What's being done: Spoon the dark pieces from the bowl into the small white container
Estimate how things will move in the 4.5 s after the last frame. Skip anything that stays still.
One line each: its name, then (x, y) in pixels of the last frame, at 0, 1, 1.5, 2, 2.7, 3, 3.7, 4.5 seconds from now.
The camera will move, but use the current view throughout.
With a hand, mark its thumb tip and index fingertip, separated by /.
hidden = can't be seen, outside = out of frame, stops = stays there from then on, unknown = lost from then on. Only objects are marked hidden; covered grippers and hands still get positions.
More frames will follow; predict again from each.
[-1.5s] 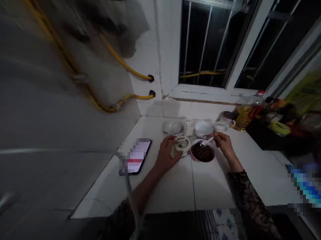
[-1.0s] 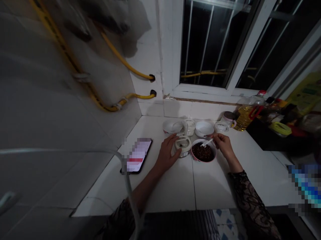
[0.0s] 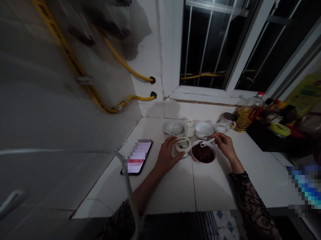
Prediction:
small white plastic spoon: (207, 142) (205, 142) (189, 143) (210, 141) (207, 144) stops
right hand: (213, 135)/(211, 138) (210, 137)/(210, 139) (195, 141)/(192, 143) (218, 137)/(215, 138) (214, 139)/(212, 140) (214, 139)/(211, 140) (215, 140)/(213, 140) (212, 140)/(211, 141)

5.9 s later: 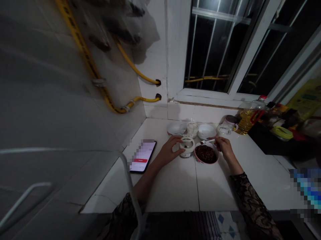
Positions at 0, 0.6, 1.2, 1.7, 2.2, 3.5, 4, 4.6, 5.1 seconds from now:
small white plastic spoon: (208, 141) (194, 142) (206, 144) stops
right hand: (213, 136)/(216, 143) (200, 140)/(201, 145) (213, 138)/(212, 144) (212, 138)/(210, 144) (214, 137)/(216, 145) (213, 139)/(211, 145) (212, 140)/(210, 145) (215, 139)/(217, 146) (214, 140)/(217, 145)

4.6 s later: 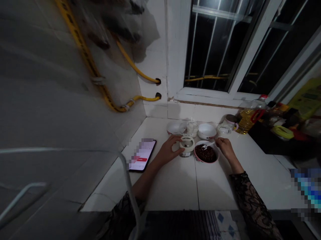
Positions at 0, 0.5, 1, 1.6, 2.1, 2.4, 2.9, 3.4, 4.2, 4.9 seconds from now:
small white plastic spoon: (208, 145) (209, 144) (205, 139) (206, 140) (208, 147) (210, 145) stops

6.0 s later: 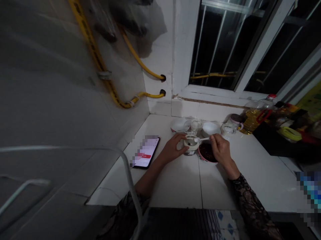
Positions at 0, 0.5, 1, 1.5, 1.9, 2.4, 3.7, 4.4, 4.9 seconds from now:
small white plastic spoon: (202, 139) (209, 145) (212, 144) (212, 142) (199, 140) (211, 143) (211, 145) (211, 138) (201, 139)
right hand: (210, 137)/(211, 144) (215, 139)/(214, 146) (220, 138)/(223, 145) (221, 137)/(223, 143) (206, 136)/(207, 143) (219, 137)/(218, 144) (218, 138)/(219, 146) (218, 133)/(219, 141) (209, 137)/(208, 144)

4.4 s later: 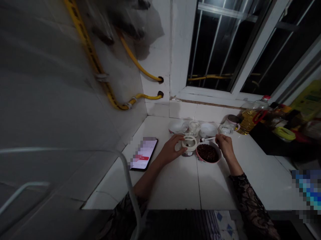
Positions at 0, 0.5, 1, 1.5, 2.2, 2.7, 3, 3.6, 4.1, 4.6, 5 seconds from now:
small white plastic spoon: (208, 139) (198, 140) (207, 145) (208, 145) (209, 144) (208, 141) (202, 137) (209, 144) (207, 146) (206, 146) (208, 145)
right hand: (215, 134)/(216, 141) (207, 137)/(206, 144) (213, 139)/(210, 144) (214, 139)/(215, 146) (217, 138)/(218, 145) (216, 136)/(218, 143) (210, 132)/(210, 142) (217, 137)/(218, 145) (212, 140)/(213, 148) (211, 141)/(213, 149) (215, 139)/(218, 146)

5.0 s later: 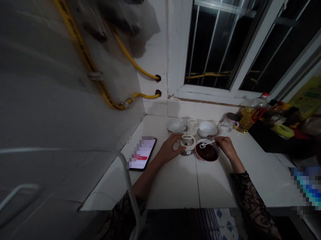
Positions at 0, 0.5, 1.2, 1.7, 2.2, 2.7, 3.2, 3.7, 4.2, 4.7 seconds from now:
small white plastic spoon: (207, 143) (203, 136) (203, 144) (206, 143) (204, 145) (206, 144) (195, 140) (214, 145) (209, 147) (210, 144)
right hand: (214, 138)/(217, 145) (212, 131)/(211, 141) (209, 138)/(208, 145) (214, 136)/(216, 144) (210, 139)/(213, 148) (212, 138)/(216, 145) (203, 137)/(204, 145) (219, 135)/(224, 145) (214, 137)/(220, 146) (216, 136)/(220, 144)

